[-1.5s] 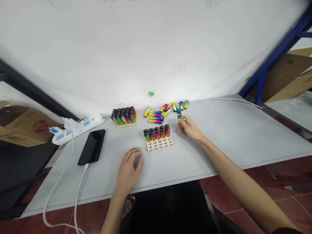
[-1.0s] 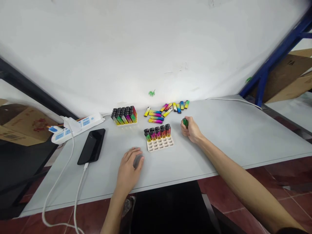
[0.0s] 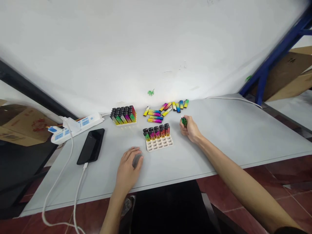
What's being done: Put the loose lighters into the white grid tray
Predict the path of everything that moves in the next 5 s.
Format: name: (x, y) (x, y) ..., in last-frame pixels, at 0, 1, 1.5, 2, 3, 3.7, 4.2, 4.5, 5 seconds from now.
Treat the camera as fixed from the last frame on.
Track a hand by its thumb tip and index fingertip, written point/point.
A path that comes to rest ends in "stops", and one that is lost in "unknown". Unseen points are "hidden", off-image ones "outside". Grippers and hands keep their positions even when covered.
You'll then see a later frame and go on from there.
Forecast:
green and yellow lighter: (184, 122) (150, 142) (148, 141) stops
magenta and yellow lighter: (155, 120) (155, 120) (155, 120) (155, 120) hidden (179, 122) stops
left hand: (141, 157)/(141, 154) (146, 161)/(149, 150) (146, 160)/(149, 151) (145, 160)/(149, 151) (144, 160)/(147, 151) stops
right hand: (183, 115)/(184, 126) (152, 143)/(151, 139) (150, 141)/(150, 138) (160, 112)/(164, 118) unknown

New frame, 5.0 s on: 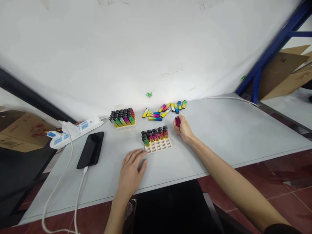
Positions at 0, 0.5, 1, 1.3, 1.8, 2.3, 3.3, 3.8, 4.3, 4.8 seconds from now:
magenta and yellow lighter: (177, 122) (175, 128) (152, 142) stops
blue and yellow lighter: (155, 119) (155, 119) (155, 119) (155, 119) (157, 119) (178, 117) (179, 119) (174, 122) (175, 129) (155, 141)
right hand: (178, 114)/(175, 125) (176, 126)/(176, 126) (153, 141)/(152, 137) (153, 137)/(159, 139) (161, 122)/(161, 119) (177, 111)/(179, 115) (179, 113)/(179, 122) (174, 115)/(171, 120) (176, 128)/(178, 126) (154, 143)/(154, 140)

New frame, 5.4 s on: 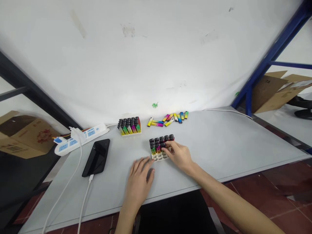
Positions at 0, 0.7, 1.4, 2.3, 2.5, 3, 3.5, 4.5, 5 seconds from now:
white and yellow lighter: (170, 122) (171, 124) hidden (181, 132) (182, 132) (181, 130) (181, 131) (160, 112) (159, 113)
right hand: (163, 148)/(165, 145) (167, 127)/(168, 124) unknown

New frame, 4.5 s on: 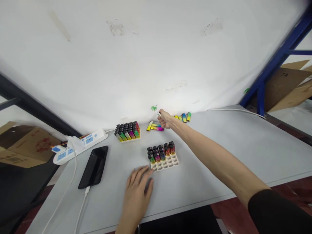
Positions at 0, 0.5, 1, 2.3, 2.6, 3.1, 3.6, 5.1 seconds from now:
white and yellow lighter: (159, 116) (158, 117) (172, 123) (165, 118) (178, 135) (169, 154) stops
right hand: (160, 111)/(160, 117) (159, 111)/(158, 117) (172, 116)/(171, 125) (167, 112)/(163, 118) (177, 130)/(176, 134) (169, 157)/(170, 151) (170, 156)/(171, 156) (162, 135)/(161, 131)

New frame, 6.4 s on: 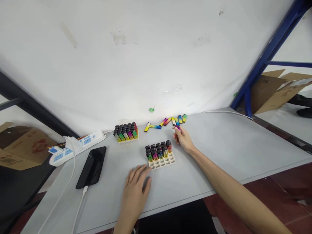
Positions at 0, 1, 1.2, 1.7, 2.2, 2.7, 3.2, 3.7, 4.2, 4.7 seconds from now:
magenta and yellow lighter: (179, 131) (181, 132) (180, 132) (176, 135) (173, 149) (170, 151) stops
blue and yellow lighter: (177, 121) (177, 121) (177, 121) (177, 121) (177, 121) (177, 121) (180, 129) (186, 129) (180, 134) (182, 133)
right hand: (175, 127)/(173, 129) (180, 125)/(182, 135) (180, 126)/(182, 135) (175, 133)/(174, 134) (173, 149)/(175, 145) (177, 137)/(176, 143) (180, 132)/(182, 129) (185, 125)/(186, 126) (178, 129)/(176, 131) (180, 126)/(182, 137)

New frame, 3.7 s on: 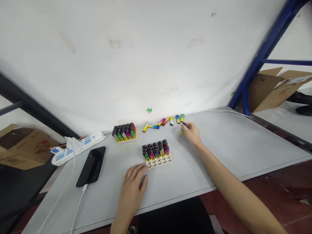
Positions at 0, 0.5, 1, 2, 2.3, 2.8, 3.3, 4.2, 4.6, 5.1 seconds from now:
blue and yellow lighter: (183, 128) (176, 134) (179, 133) (180, 133) (178, 135) (166, 150) (149, 160) stops
green and yellow lighter: (182, 118) (182, 118) (182, 118) (182, 118) (182, 118) (182, 118) (182, 118) (182, 118) (182, 118) (188, 127)
right hand: (182, 125)/(183, 125) (174, 128)/(174, 131) (177, 126)/(179, 137) (179, 129)/(181, 137) (177, 127)/(174, 135) (163, 150)/(167, 146) (148, 160)/(150, 155) (147, 162)/(150, 159) (177, 122)/(176, 121) (185, 127)/(188, 125)

